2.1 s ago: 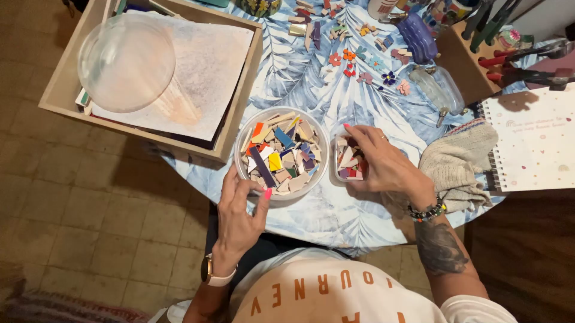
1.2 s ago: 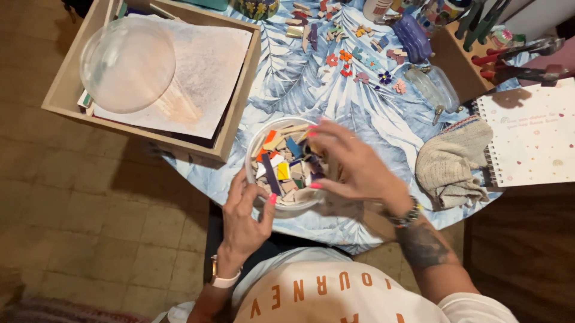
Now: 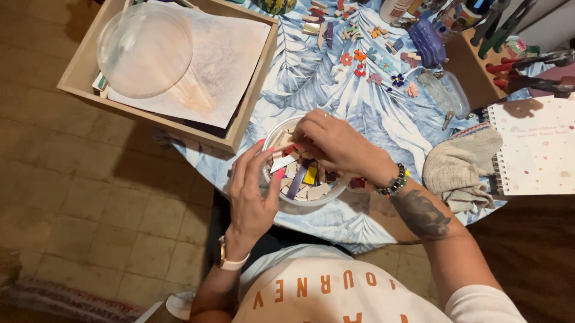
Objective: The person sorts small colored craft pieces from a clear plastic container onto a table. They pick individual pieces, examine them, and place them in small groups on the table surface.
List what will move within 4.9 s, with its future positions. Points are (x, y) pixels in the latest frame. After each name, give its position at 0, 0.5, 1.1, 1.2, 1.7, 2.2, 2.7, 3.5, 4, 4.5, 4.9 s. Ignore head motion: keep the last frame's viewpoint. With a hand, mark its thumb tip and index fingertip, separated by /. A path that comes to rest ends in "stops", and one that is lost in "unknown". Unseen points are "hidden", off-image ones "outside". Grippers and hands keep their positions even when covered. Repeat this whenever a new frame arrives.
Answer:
orange strip: (289, 149) (309, 149) (320, 135) (348, 121) (364, 133) (345, 148) (347, 154) (342, 161) stops
short pale yellow tile: hidden hidden hidden hidden hidden hidden hidden hidden (292, 130) (287, 130) (256, 130)
white tile piece: hidden (290, 164) (290, 164) (290, 164) (287, 165) (289, 150) hidden hidden hidden hidden (278, 160)
left hand: (280, 170)/(272, 149) (287, 148)/(288, 141) (268, 148)/(270, 128) (258, 151)/(260, 133) (281, 172)/(277, 166) (280, 160)/(274, 151) (292, 159)/(295, 148) (288, 148)/(298, 142) (288, 139)/(286, 118) (286, 145)/(283, 121) (254, 142)/(250, 122)
right hand: (297, 145)/(299, 139) (318, 140)/(317, 135) (340, 128)/(336, 123) (367, 116)/(364, 112) (380, 129)/(378, 125) (364, 138)/(363, 135) (364, 141)/(361, 136) (358, 146)/(356, 143) stops

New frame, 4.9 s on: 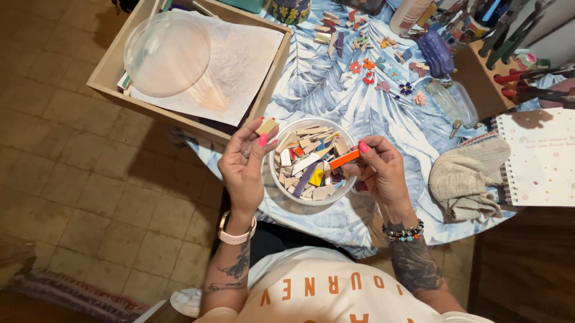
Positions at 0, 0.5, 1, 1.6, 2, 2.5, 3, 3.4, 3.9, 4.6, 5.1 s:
orange strip: (345, 159) (358, 152) hidden hidden hidden hidden hidden hidden hidden hidden hidden
short pale yellow tile: (266, 127) (268, 139) (272, 149) (280, 150) (287, 147) (273, 144) (277, 146) (275, 143) (282, 145) (297, 154) (325, 143)
long thin pale yellow strip: hidden hidden hidden hidden hidden hidden (313, 138) (313, 134) (311, 141) (302, 151) (323, 147)
left hand: (263, 139)/(260, 120) (270, 147)/(265, 129) (278, 148)/(269, 144) (280, 150)/(273, 137) (285, 147)/(285, 137) (269, 145)/(269, 135) (271, 149)/(272, 137) (269, 151)/(269, 130) (277, 155)/(276, 131) (293, 172)/(280, 134) (304, 172)/(279, 123)
right hand: (363, 148)/(361, 144) (379, 138)/(374, 135) (336, 137)/(331, 132) (309, 140)/(305, 135) (309, 143)/(305, 140) (332, 130)/(327, 124) (332, 136)/(328, 130) (329, 128)/(333, 131) (323, 131)/(331, 138) (300, 148)/(298, 141) (322, 146)/(317, 139)

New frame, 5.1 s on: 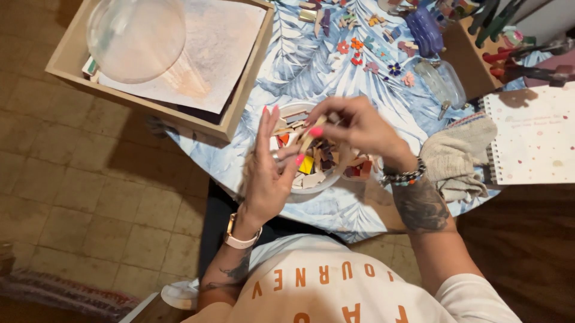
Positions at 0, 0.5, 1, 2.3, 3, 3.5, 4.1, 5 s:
short pale yellow tile: (314, 128) (340, 117) (364, 106) stops
long thin pale yellow strip: (313, 133) (361, 112) (362, 113) stops
left hand: (293, 160)/(265, 108) (289, 149)/(285, 128) (303, 146)/(306, 135) (283, 180)/(259, 125) (280, 174)/(256, 118) (253, 174)/(250, 118) (237, 163)/(245, 115) (243, 162)/(250, 124)
right hand: (311, 131)/(306, 124) (368, 106)/(372, 97) (374, 108)/(375, 101) (396, 109)/(399, 97) (402, 109)/(405, 98) (394, 108)/(398, 103) (284, 128)/(280, 127) (281, 128)/(271, 127)

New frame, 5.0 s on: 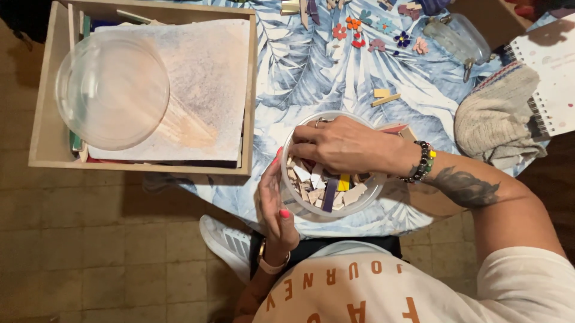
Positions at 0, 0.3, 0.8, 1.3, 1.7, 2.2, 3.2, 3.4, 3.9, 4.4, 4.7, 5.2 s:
medium pale yellow strip: hidden hidden (319, 159) (348, 162) (350, 161) (360, 170) (408, 78) (412, 74) (402, 76) (404, 85) stops
long dark purple strip: (330, 194) (330, 194) (330, 194) (330, 194) (330, 194) (330, 194) (330, 194) (330, 194) (330, 194) (330, 194) (330, 194) (320, 155)
left hand: (288, 216)/(276, 161) (286, 209)/(277, 161) (310, 187)/(299, 161) (319, 162)/(321, 157) (318, 163)/(316, 160) (326, 159)/(326, 174) (306, 217)/(289, 181) (297, 219)/(284, 182) (277, 192)/(283, 185) (297, 219)/(293, 187) (297, 213)/(295, 185) (300, 212)/(295, 183)
right hand: (309, 153)/(297, 154) (309, 153)/(295, 158) (323, 161)/(321, 150) (344, 164)/(334, 148) (348, 171)/(345, 160) (354, 171)/(355, 161) (408, 86)/(408, 80) (418, 84)/(415, 80) (404, 102)/(405, 89) (405, 102)/(406, 91) (365, 183)/(356, 167) (336, 151)/(331, 145)

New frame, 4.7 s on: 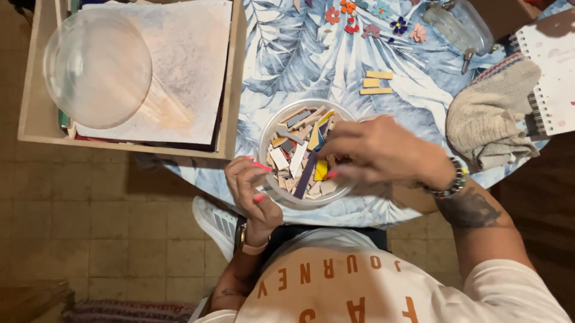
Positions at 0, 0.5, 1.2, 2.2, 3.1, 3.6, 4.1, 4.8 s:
long dark purple strip: (306, 175) (298, 144) (304, 128) (354, 155) (346, 153) (325, 168) (320, 143) (345, 142)
left hand: (260, 201)/(266, 172) (262, 200)/(266, 171) (264, 197)/(267, 168) (258, 191)/(267, 169) (262, 194)/(269, 168) (266, 195)/(268, 167) (263, 190)/(269, 167) (296, 201)/(290, 182)
right hand: (328, 174)/(322, 158) (308, 140)/(303, 134) (320, 122)/(311, 116) (366, 143)/(365, 146) (354, 149)/(361, 147) (328, 159)/(331, 160) (333, 136)/(336, 129) (349, 141)/(348, 135)

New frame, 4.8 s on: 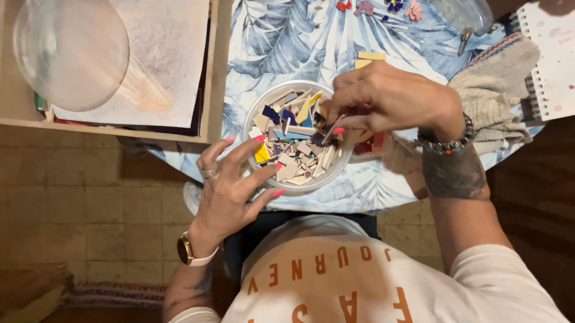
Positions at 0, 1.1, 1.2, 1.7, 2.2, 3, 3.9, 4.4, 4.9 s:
round clear plastic container of craft pieces: (298, 135) (298, 135) (298, 135) (298, 135) (298, 135) (303, 140) (309, 135) (302, 134) (279, 129)
long dark purple strip: (333, 129) (355, 160) (337, 170) (325, 169) (335, 153) stops
left hand: (283, 189)/(277, 170) (275, 182)/(290, 179) (283, 176)/(289, 180) (294, 184)/(295, 185) (305, 175)/(310, 170) (315, 138)/(334, 119) (351, 182)/(352, 166) (347, 178)/(342, 168) (297, 176)/(288, 178)
right hand: (336, 128)/(336, 122) (368, 160)/(377, 154) (354, 167)/(361, 164) (343, 160)/(339, 155) (367, 145)/(368, 142) (373, 153)/(370, 150) (409, 122)/(404, 100) (421, 124)/(410, 101) (412, 128)/(405, 104)

